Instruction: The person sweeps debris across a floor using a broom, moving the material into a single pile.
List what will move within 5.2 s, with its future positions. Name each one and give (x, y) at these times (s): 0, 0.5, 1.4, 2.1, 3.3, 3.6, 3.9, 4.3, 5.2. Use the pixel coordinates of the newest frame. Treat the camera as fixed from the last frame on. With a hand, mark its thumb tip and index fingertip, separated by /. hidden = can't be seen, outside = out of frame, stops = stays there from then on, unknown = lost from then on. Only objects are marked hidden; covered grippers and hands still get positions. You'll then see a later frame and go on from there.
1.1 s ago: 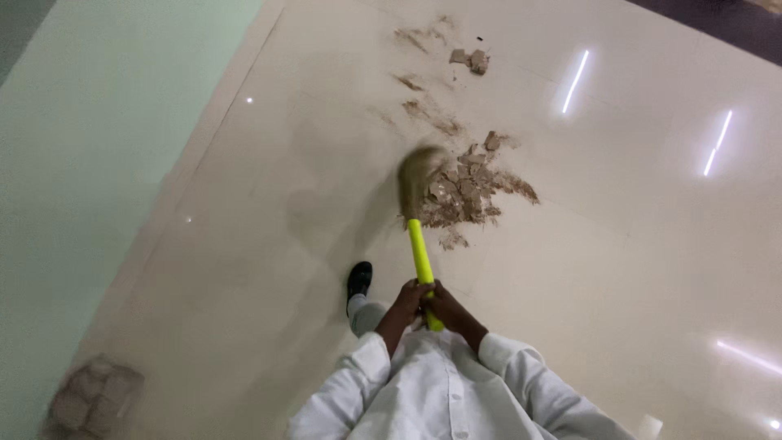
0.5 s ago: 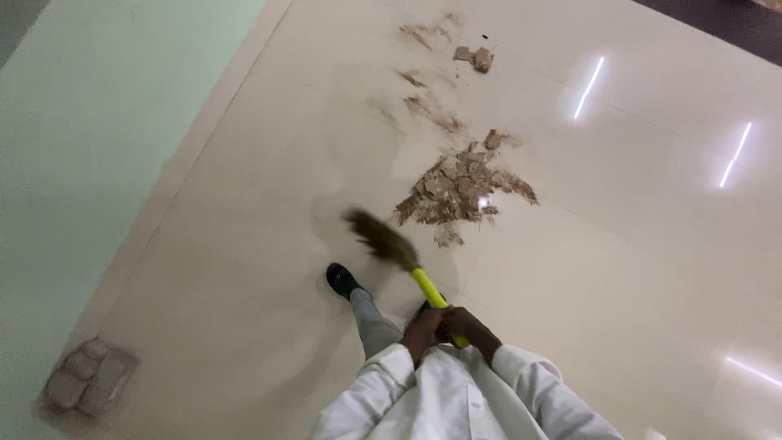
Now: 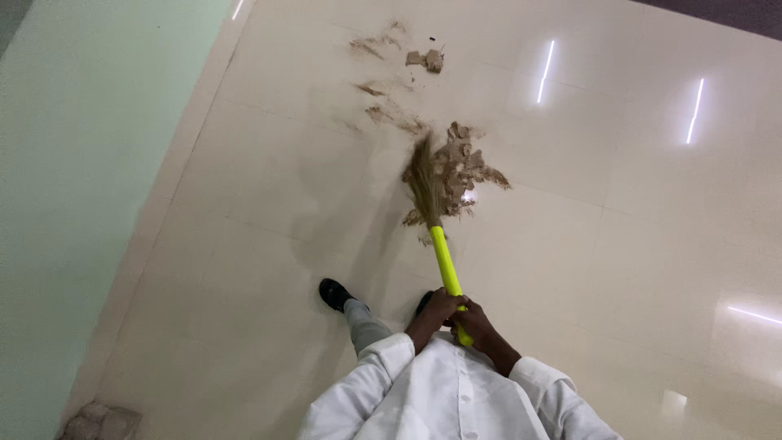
grass broom with yellow handle: (437, 235) (385, 244) (347, 215) (313, 199) (279, 86) (230, 54) (245, 56) (283, 47) (269, 64)
large pile of brown debris: (455, 174) (450, 176) (450, 176) (450, 176) (450, 176) (450, 176) (450, 176) (341, 44) (443, 163)
left hand: (466, 297)/(458, 298) (441, 294)/(441, 298) (374, 269)/(376, 274) (311, 243)/(321, 252) (235, 121)/(248, 131) (236, 110)/(246, 117) (244, 85)/(251, 98) (240, 76)/(248, 81) (239, 92)/(244, 101)
right hand: (450, 312)/(450, 302) (422, 324)/(423, 306) (359, 291)/(361, 284) (306, 254)/(305, 261) (250, 143)/(250, 149) (231, 115)/(233, 118) (237, 93)/(238, 104) (229, 71)/(229, 79) (222, 82)/(222, 88)

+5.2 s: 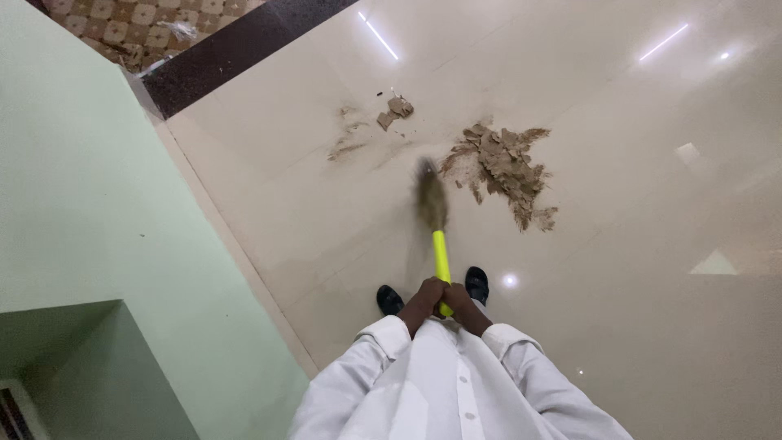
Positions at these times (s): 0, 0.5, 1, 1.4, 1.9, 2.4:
grass broom with yellow handle: (439, 237) (380, 224) (420, 254) (411, 199) (315, 239) (370, 175)
left hand: (449, 281)/(449, 284) (428, 264)/(431, 273) (445, 289)/(446, 295) (432, 272)/(419, 265) (360, 259)/(361, 265) (382, 221)/(381, 222)
right hand: (431, 291)/(430, 295) (418, 282)/(415, 283) (430, 308)/(429, 308) (415, 282)/(412, 274) (353, 274)/(353, 279) (366, 233)/(364, 237)

